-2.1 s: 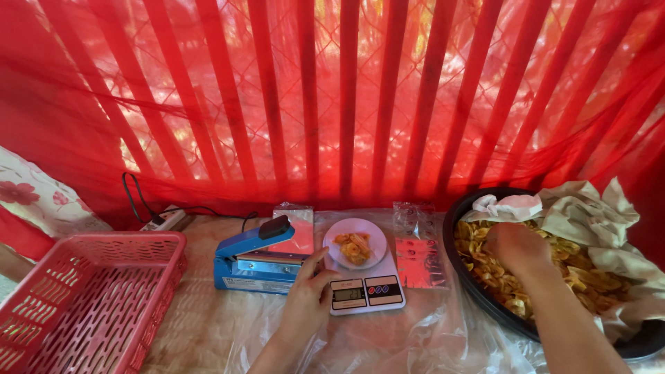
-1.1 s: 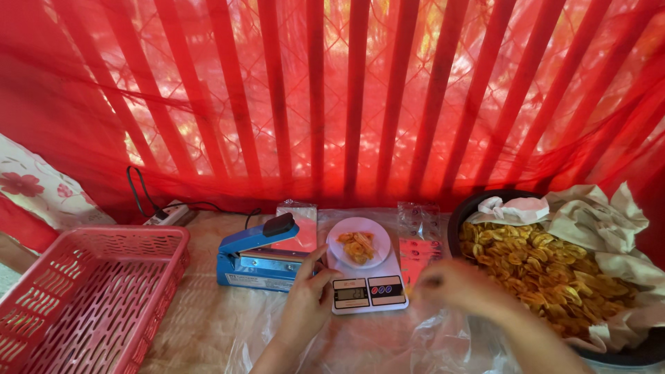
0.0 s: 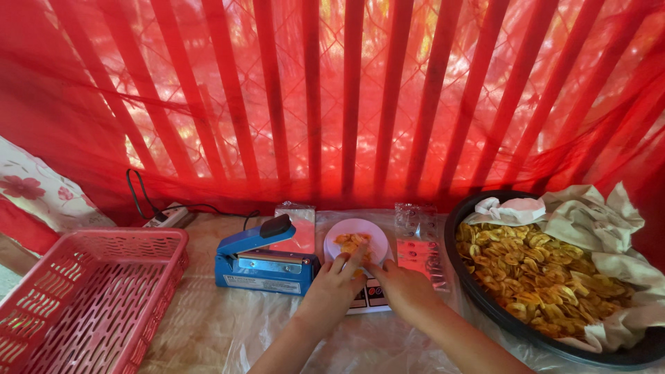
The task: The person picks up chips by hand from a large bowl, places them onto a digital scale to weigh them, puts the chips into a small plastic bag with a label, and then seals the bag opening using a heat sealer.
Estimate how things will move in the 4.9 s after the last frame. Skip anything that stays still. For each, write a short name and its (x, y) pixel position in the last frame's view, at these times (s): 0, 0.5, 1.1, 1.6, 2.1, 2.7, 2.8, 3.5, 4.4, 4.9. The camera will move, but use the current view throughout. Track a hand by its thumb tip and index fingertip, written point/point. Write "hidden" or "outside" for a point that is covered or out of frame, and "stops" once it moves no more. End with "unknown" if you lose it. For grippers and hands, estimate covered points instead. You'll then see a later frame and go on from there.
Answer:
clear plastic bag filled with chips: (354, 248) (362, 244) (361, 236) (359, 241) (359, 241) (364, 243) (368, 249) (378, 267) (364, 253) (362, 251)
left hand: (351, 293)/(356, 281) (339, 232)/(339, 230) (339, 257)/(341, 246) (340, 278)/(351, 263) (333, 276)/(340, 263) (340, 248)/(345, 239) (351, 245)/(345, 236) (350, 259)/(345, 231) (344, 236)/(357, 241) (339, 232)/(349, 239)
right hand: (388, 286)/(369, 265) (389, 235)/(393, 235) (391, 252)/(378, 240) (406, 285)/(384, 267) (400, 283)/(405, 281) (389, 246)/(392, 243) (390, 246)/(395, 240) (392, 252)/(387, 245) (373, 233)/(369, 230) (381, 226)/(373, 230)

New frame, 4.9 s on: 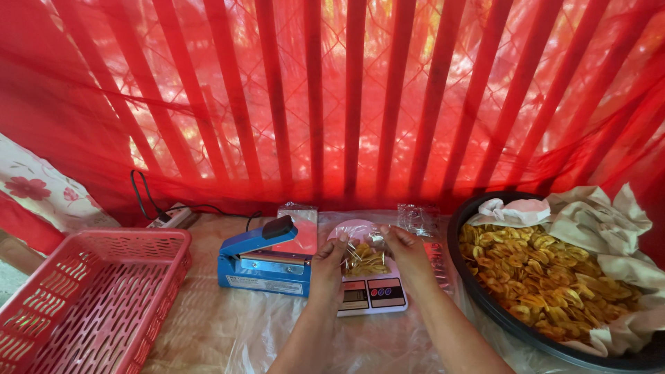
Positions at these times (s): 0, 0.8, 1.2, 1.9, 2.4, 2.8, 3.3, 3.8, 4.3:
clear plastic bag filled with chips: (365, 256) (362, 256) (369, 253) (363, 251) (356, 261) (345, 263) (288, 256) (267, 260) (272, 259)
left hand: (342, 236)/(351, 243) (335, 235)/(339, 241) (348, 244)/(353, 246) (343, 244)/(350, 240) (334, 246)/(342, 246) (319, 249)/(327, 250) (269, 276)/(276, 271) (263, 271)/(273, 273) (271, 264)/(278, 265)
right hand: (385, 230)/(376, 234) (382, 231)/(373, 231) (388, 225)/(380, 226) (379, 249)/(375, 246) (374, 240)/(367, 236) (361, 240)/(354, 240) (305, 229)/(300, 227) (290, 275)/(277, 267) (298, 275)/(276, 258)

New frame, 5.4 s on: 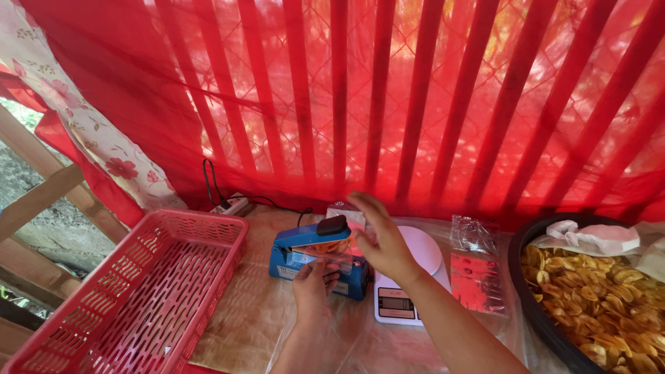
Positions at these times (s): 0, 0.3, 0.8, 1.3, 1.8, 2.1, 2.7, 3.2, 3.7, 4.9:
blue heat sealer arm with black grip: (313, 234) (313, 234) (313, 234) (313, 234) (312, 243) (314, 247) (313, 248) (313, 250) (315, 248) (311, 242)
left hand: (320, 260)/(327, 261) (316, 260)/(322, 262) (318, 267)/(304, 253) (319, 267)/(311, 260) (318, 266)/(309, 263) (318, 267)/(307, 262) (316, 266)/(307, 261) (306, 268)/(301, 268) (319, 266)/(322, 274) (320, 256)/(323, 267)
right hand: (360, 233)/(354, 201) (359, 273)/(339, 252) (353, 280)/(331, 263) (370, 241)/(360, 219) (343, 252)/(336, 234) (350, 258)/(341, 243) (351, 261)/(342, 246) (350, 265)/(344, 250) (352, 265)/(347, 250) (339, 244)/(331, 231)

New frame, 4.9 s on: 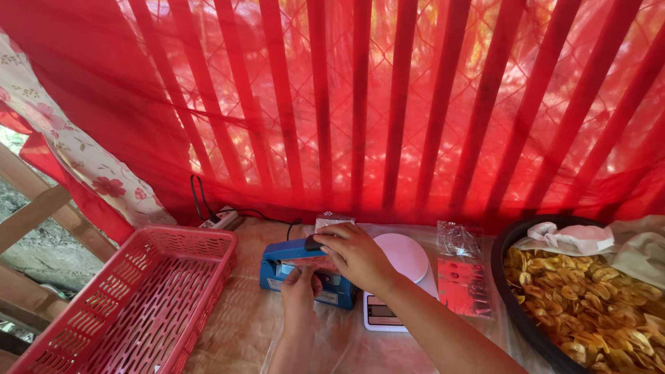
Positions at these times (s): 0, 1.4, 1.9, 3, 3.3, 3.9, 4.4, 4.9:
clear plastic bag filled with chips: (314, 263) (309, 266) (316, 252) (320, 247) (318, 246) (316, 247) (341, 273) (383, 308)
left hand: (309, 262)/(313, 273) (311, 270)/(318, 276) (313, 270)/(316, 278) (316, 271)/(318, 279) (317, 271)/(320, 279) (315, 271)/(317, 278) (342, 261)/(341, 275) (360, 279)/(343, 254)
right hand: (325, 250)/(317, 237) (335, 264)/(326, 250) (338, 269)/(331, 255) (339, 269)/(332, 253) (339, 269)/(331, 253) (337, 265)/(328, 250) (362, 283)/(355, 236) (385, 304)/(376, 290)

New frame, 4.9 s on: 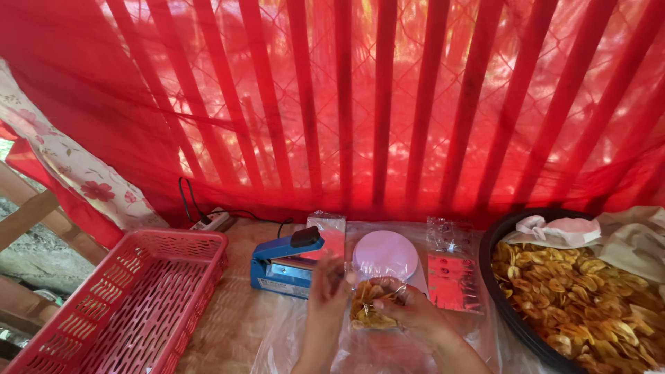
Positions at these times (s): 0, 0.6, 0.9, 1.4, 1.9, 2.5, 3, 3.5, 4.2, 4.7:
clear plastic bag filled with chips: (374, 304) (370, 305) (276, 296) (116, 317) stops
small clear plastic bag: hidden hidden hidden hidden hidden (458, 283) (445, 278) (404, 278) (431, 279) (409, 261)
left hand: (350, 276)/(333, 251) (361, 293)/(365, 281) (260, 291)/(269, 284) (166, 289)/(120, 278) (367, 302)/(358, 281) (375, 295)/(368, 280) (398, 289)/(401, 277) (403, 290)/(400, 296) (413, 287)/(420, 280) (402, 258)/(407, 248)
right hand: (377, 301)/(368, 287) (371, 301)/(363, 291) (391, 291)/(385, 278) (469, 324)/(462, 311) (462, 323)/(459, 305) (455, 318)/(456, 307) (476, 267)/(465, 264) (415, 305)/(426, 281) (448, 289)/(439, 265) (506, 279)/(500, 248)

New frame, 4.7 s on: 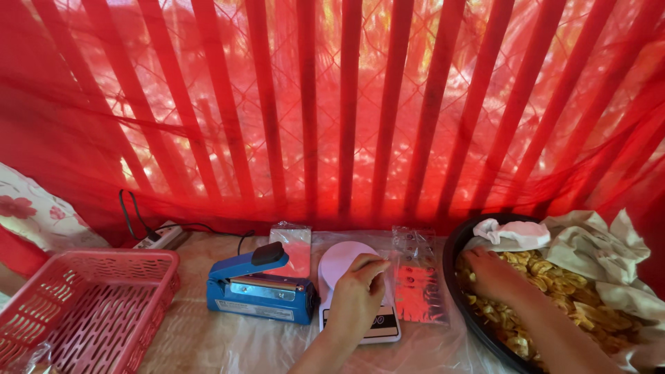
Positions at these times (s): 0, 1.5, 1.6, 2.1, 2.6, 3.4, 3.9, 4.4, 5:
small clear plastic bag: (388, 278) (399, 283) (403, 284) (392, 280) (383, 278) (384, 274) (383, 276) (375, 271) (369, 265)
handful of yellow chips: (471, 274) (486, 258) (475, 250) (402, 254) (394, 256) (455, 254) (388, 264) (377, 280) (369, 269)
left hand: (380, 275)/(385, 264) (398, 281)/(396, 259) (403, 282)/(399, 263) (397, 272)/(393, 251) (390, 271)/(377, 246) (386, 273)/(383, 246) (386, 272)/(381, 247) (373, 262)/(368, 234) (358, 262)/(361, 238)
right hand: (472, 285)/(464, 255) (488, 261)/(488, 254) (478, 249)/(473, 241) (404, 247)/(401, 241) (394, 253)/(389, 243) (451, 242)/(445, 238) (378, 247)/(383, 238) (384, 248)/(387, 236) (385, 248)/(387, 234)

